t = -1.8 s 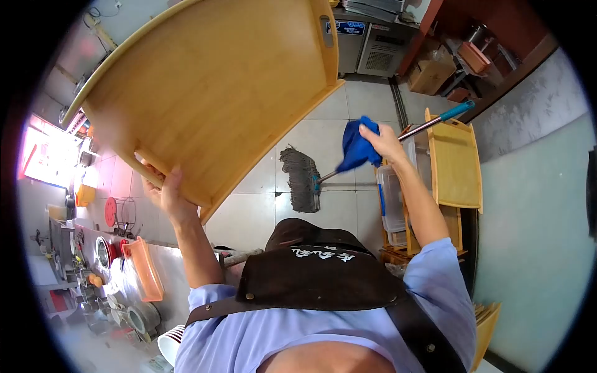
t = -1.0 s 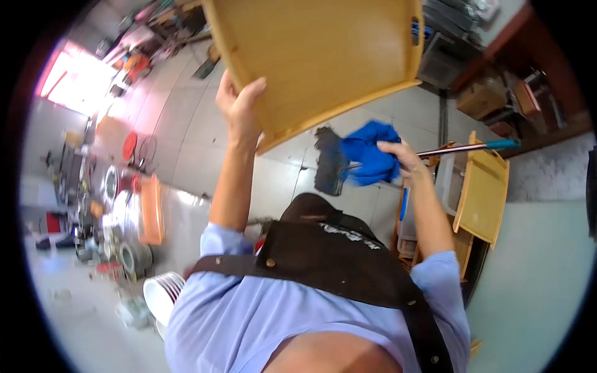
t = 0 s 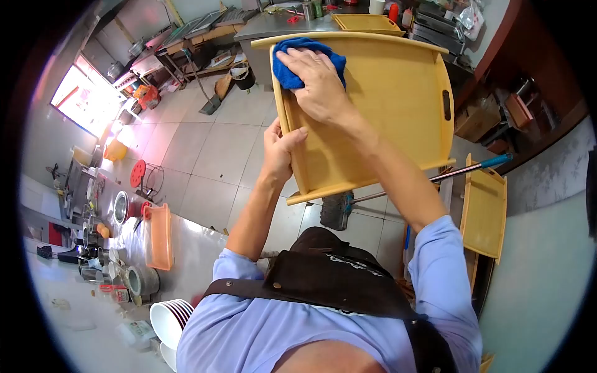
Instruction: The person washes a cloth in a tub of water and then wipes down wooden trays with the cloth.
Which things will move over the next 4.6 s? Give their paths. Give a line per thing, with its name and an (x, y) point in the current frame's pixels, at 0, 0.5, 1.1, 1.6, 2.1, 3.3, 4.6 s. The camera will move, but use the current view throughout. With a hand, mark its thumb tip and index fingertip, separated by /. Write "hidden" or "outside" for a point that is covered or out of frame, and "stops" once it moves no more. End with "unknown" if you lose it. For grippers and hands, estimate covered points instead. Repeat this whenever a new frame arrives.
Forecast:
wooden serving tray with handles: (366, 112) (343, 100) (315, 104) (336, 99) (322, 94) (316, 95) (326, 87)
blue cloth: (306, 62) (321, 164) (408, 166) (307, 175) (317, 169) (398, 179) (404, 157)
left hand: (304, 130)/(303, 116) (271, 112)/(280, 107) (254, 109)/(257, 101) (283, 112)/(286, 108) (267, 110)/(269, 101) (248, 106)/(258, 103) (258, 99)/(266, 96)
right hand: (297, 83)/(282, 60) (335, 186)/(313, 180) (420, 164)/(417, 159) (320, 179)/(309, 172) (338, 178)/(321, 162) (400, 166)/(399, 162) (405, 157)/(400, 139)

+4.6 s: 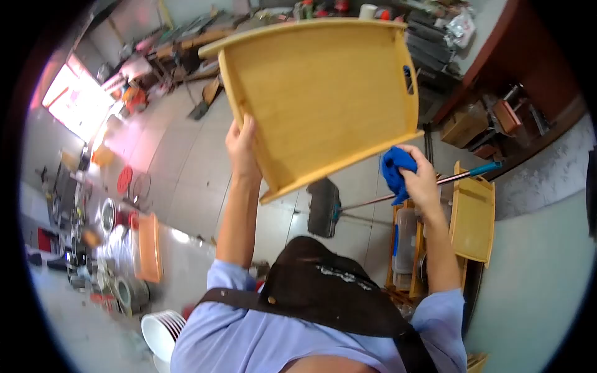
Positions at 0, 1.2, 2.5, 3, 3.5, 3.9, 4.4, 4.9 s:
wooden serving tray with handles: (320, 101) (354, 129) (337, 151) (302, 129) (328, 137) (302, 128) (332, 125) (342, 145)
blue cloth: (396, 172) (322, 77) (470, 140) (389, 202) (425, 120) (408, 148) (325, 192) (360, 95)
left hand: (250, 112)/(258, 108) (288, 157)/(289, 136) (264, 175)/(264, 157) (241, 159)/(238, 140) (245, 162)/(249, 139) (236, 156)/(236, 142) (268, 150)/(268, 134) (284, 148)/(286, 134)
right hand: (398, 171)/(393, 153) (305, 89)/(298, 63) (469, 126)/(470, 131) (398, 188)/(393, 183) (428, 94)/(420, 94) (415, 131)/(420, 131) (330, 201)/(321, 192) (351, 91)/(353, 77)

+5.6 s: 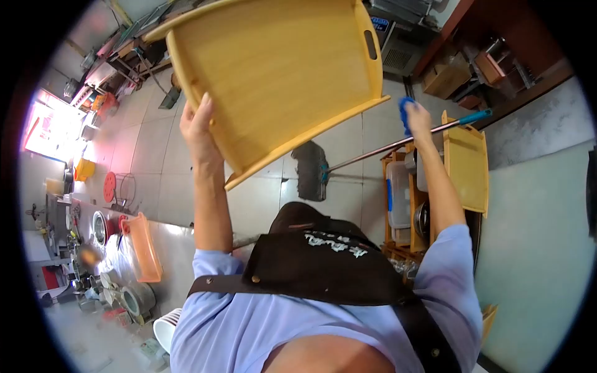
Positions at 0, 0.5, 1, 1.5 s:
wooden serving tray with handles: (275, 79) (322, 45) (341, 96) (346, 132)
blue cloth: (407, 114) (370, 120) (401, 72) (435, 101)
left hand: (206, 96)/(208, 89) (271, 100)/(264, 82) (265, 79)/(256, 61) (271, 112)/(262, 118)
right hand: (407, 108)/(401, 105) (383, 87)/(377, 86) (387, 81)/(393, 68) (425, 104)/(434, 99)

